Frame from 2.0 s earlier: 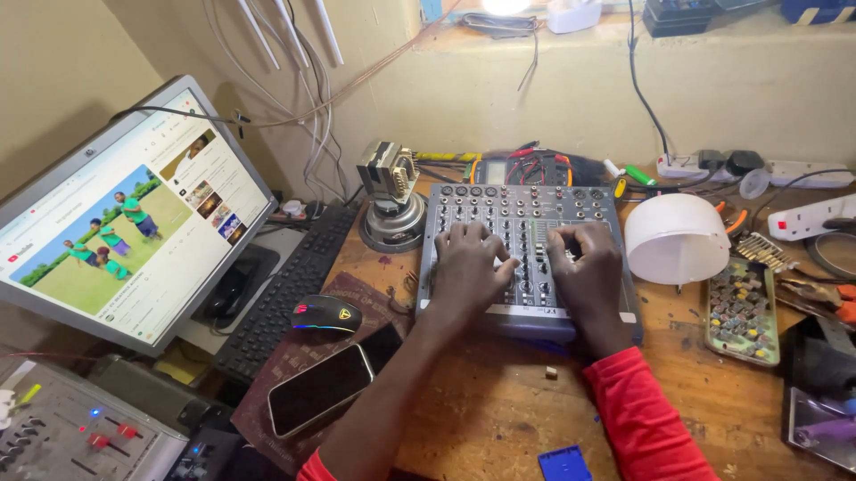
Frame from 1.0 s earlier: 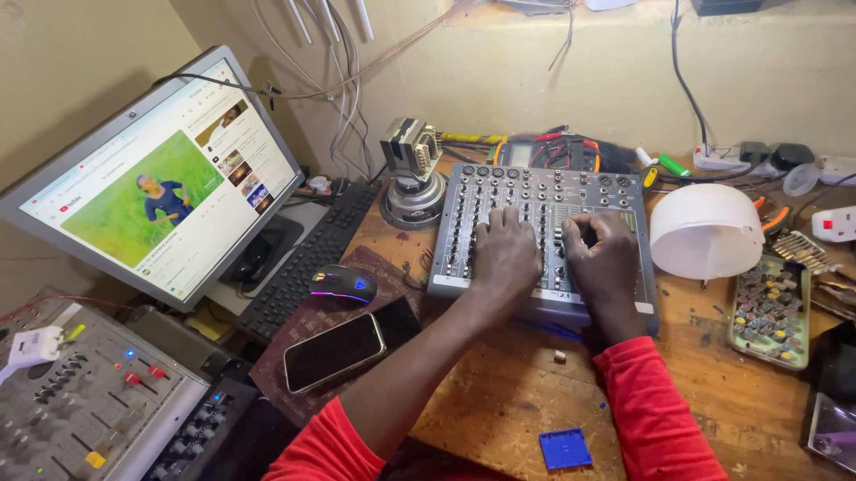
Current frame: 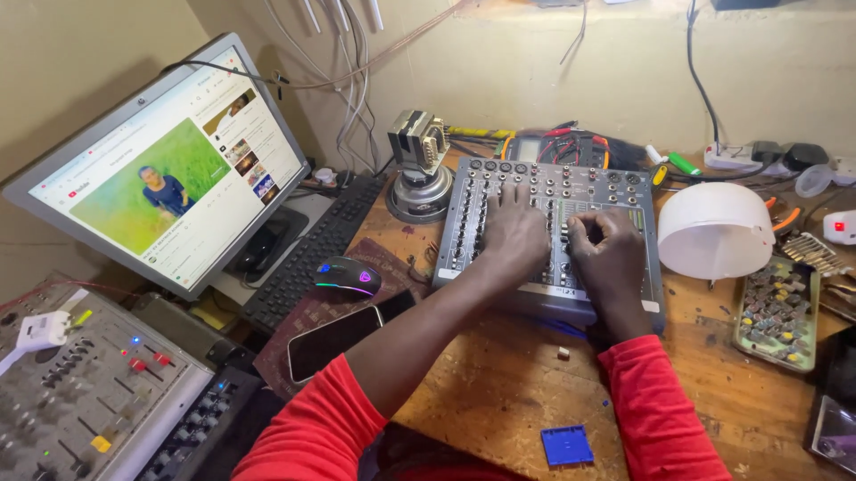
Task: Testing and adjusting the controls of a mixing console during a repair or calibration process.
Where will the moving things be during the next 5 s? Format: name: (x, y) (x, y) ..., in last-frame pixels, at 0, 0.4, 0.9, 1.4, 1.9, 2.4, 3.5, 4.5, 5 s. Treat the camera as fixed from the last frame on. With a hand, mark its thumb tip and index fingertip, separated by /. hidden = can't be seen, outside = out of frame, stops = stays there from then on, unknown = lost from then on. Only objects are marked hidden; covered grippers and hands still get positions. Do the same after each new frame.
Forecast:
left hand: (538, 231)/(530, 237) (537, 225)/(525, 211) (533, 221)/(526, 219) (538, 212)/(531, 207) (540, 200)/(525, 182) (534, 202)/(518, 200) (515, 252)/(505, 251) stops

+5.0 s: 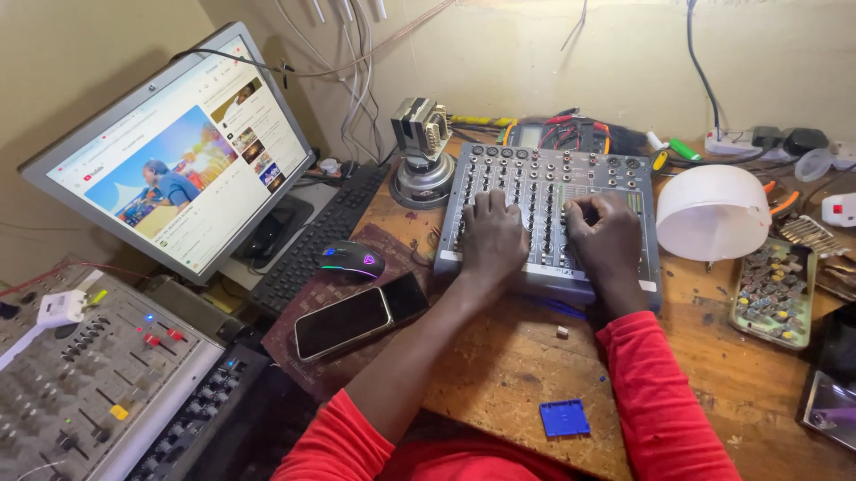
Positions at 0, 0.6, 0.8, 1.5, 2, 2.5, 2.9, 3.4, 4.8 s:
left hand: (516, 228)/(509, 227) (513, 219)/(500, 213) (515, 223)/(510, 218) (515, 214)/(510, 212) (517, 215)/(509, 211) (517, 205)/(513, 199) (521, 207)/(511, 192) (520, 196)/(507, 187) (517, 186)/(512, 183)

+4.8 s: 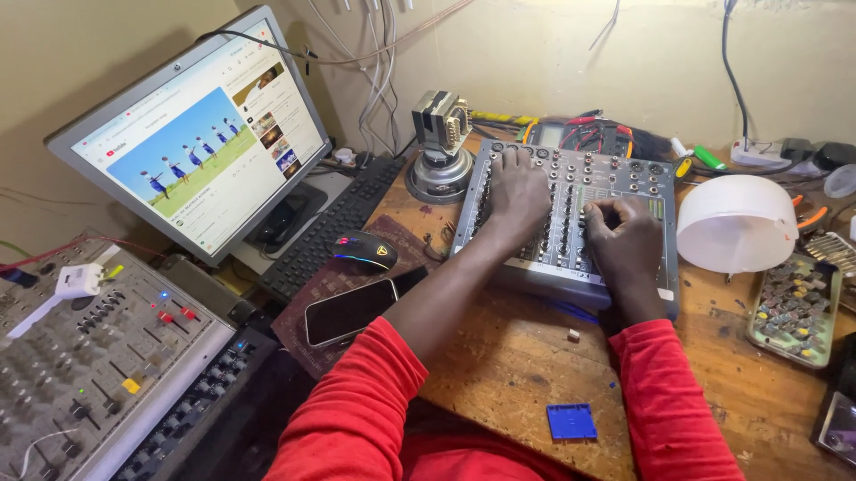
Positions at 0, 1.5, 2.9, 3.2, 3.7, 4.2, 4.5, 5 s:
left hand: (538, 186)/(532, 182) (545, 184)/(537, 180) (532, 161)/(524, 152) (527, 159)/(526, 156) (532, 162)/(524, 167) (524, 181)/(519, 170) (524, 179)/(517, 178) (528, 178)/(520, 179)

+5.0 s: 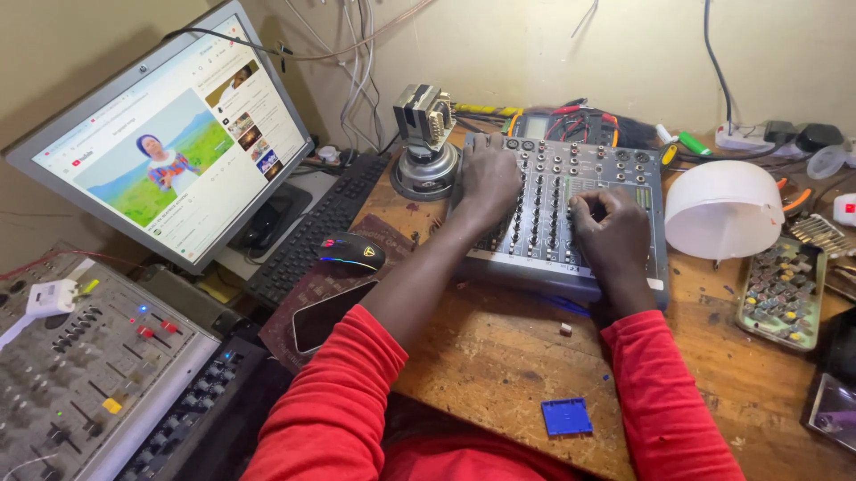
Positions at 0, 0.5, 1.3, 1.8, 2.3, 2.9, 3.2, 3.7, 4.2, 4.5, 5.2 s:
left hand: (513, 170)/(506, 171) (511, 182)/(501, 175) (507, 187)/(498, 172) (507, 187)/(499, 184) (506, 192)/(498, 183) (506, 202)/(498, 193) (507, 198)/(499, 189) (509, 209)/(500, 200) (503, 207)/(495, 204) (502, 220)/(490, 217) (504, 217)/(496, 221)

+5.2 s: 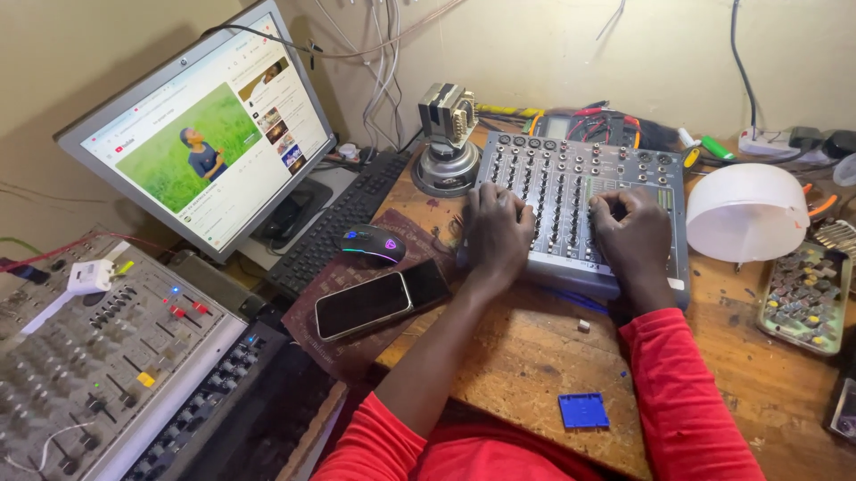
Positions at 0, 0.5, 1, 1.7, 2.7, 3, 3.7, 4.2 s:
left hand: (526, 212)/(518, 216) (524, 213)/(518, 215) (528, 221)/(519, 221) (529, 215)/(517, 224) (535, 219)/(511, 226) (499, 231)/(506, 217) (507, 217)/(503, 218) (508, 216)/(502, 221)

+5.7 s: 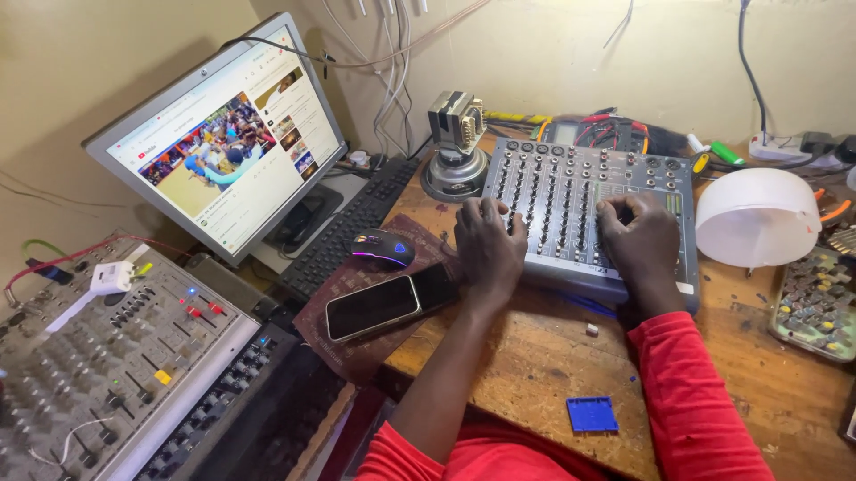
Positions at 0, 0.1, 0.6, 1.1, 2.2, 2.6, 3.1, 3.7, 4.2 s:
small black mixer knob: hidden hidden hidden hidden hidden (512, 214) (529, 203) (529, 202) (523, 216)
left hand: (513, 218)/(505, 221) (514, 221)/(506, 225) (516, 216)/(512, 220) (515, 215)/(510, 223) (521, 207)/(512, 218) (518, 212)/(510, 214) (506, 210)/(519, 204) (513, 215)/(511, 206) (517, 208)/(507, 212)

